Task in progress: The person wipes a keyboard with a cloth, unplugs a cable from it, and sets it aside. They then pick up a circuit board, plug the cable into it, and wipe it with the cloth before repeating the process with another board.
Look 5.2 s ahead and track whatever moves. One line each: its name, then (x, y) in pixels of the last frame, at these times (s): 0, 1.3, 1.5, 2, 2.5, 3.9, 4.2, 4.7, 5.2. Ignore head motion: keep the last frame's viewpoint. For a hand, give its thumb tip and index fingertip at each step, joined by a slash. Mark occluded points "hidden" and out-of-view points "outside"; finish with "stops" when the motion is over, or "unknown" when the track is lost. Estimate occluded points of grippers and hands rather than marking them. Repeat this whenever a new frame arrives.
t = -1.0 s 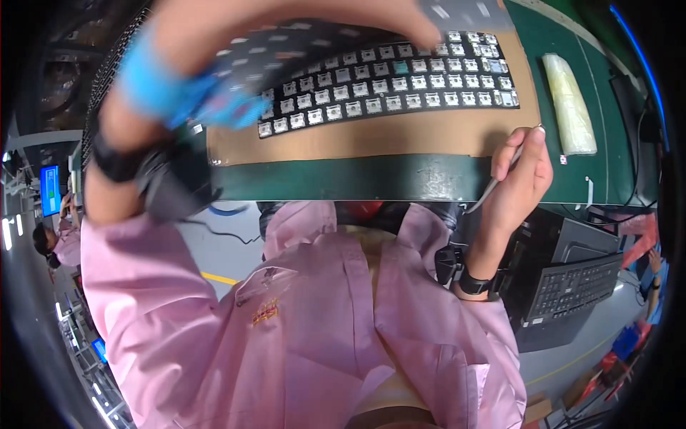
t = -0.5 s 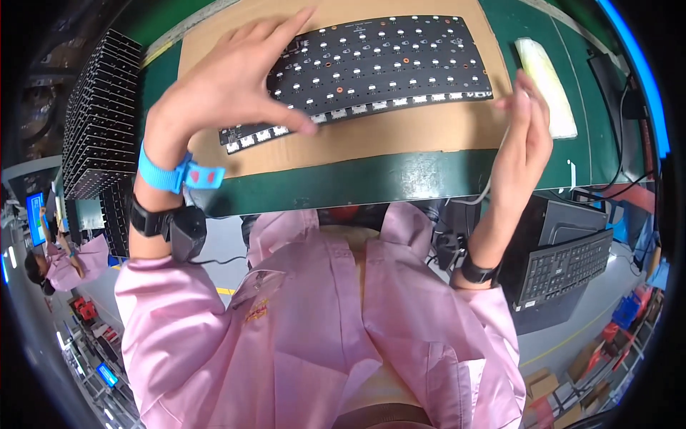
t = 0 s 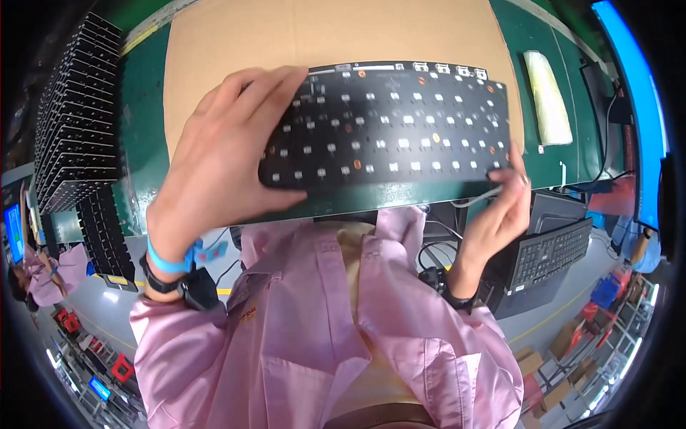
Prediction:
black keyboard circuit board: (381, 127) (374, 113) (374, 114) (351, 117) (324, 142) (369, 97) (359, 9) hidden hidden
keyboard plate with switches: (391, 68) hidden hidden hidden hidden hidden hidden (327, 101) (342, 105)
white USB cable: (485, 195) (486, 193) (469, 207) (386, 198) (313, 212) (335, 200) stops
left hand: (279, 185)/(304, 74) (285, 173)/(308, 65) (284, 171)/(304, 66) (272, 202)/(276, 81) (285, 197)/(283, 107) (276, 171)/(268, 164) (151, 137)/(109, 113) (189, 144)/(179, 120) (212, 159)/(220, 121)
right hand: (517, 174)/(493, 174) (521, 147)/(492, 155) (519, 147)/(491, 155) (382, 207)/(355, 195) (316, 221)/(303, 232) (480, 62)/(497, 46) unknown

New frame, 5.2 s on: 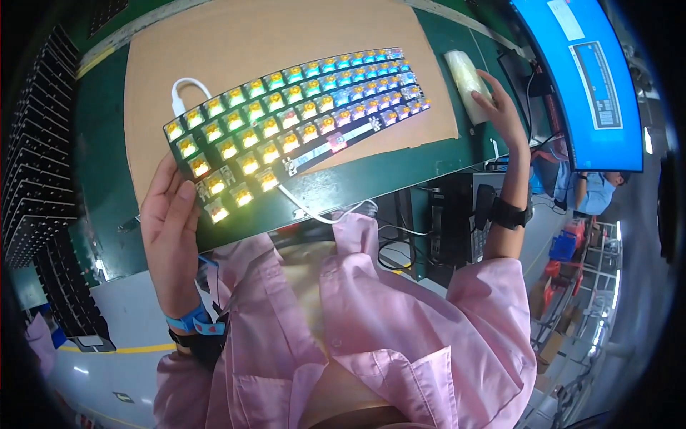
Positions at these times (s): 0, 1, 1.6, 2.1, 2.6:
keyboard plate with switches: (305, 116) (288, 112) (293, 120) (276, 122) (292, 114)
pale yellow wiping cloth pad: (467, 86) (252, 209) (379, 251) (343, 129) (452, 92)
left hand: (183, 181)/(184, 144) (202, 193)/(185, 146) (183, 174)/(181, 139) (177, 173)/(191, 152) (179, 179)/(188, 151)
right hand: (472, 96)/(478, 77) (330, 227)/(312, 162) (404, 247)/(390, 229) (365, 197)/(359, 129) (447, 111)/(456, 83)

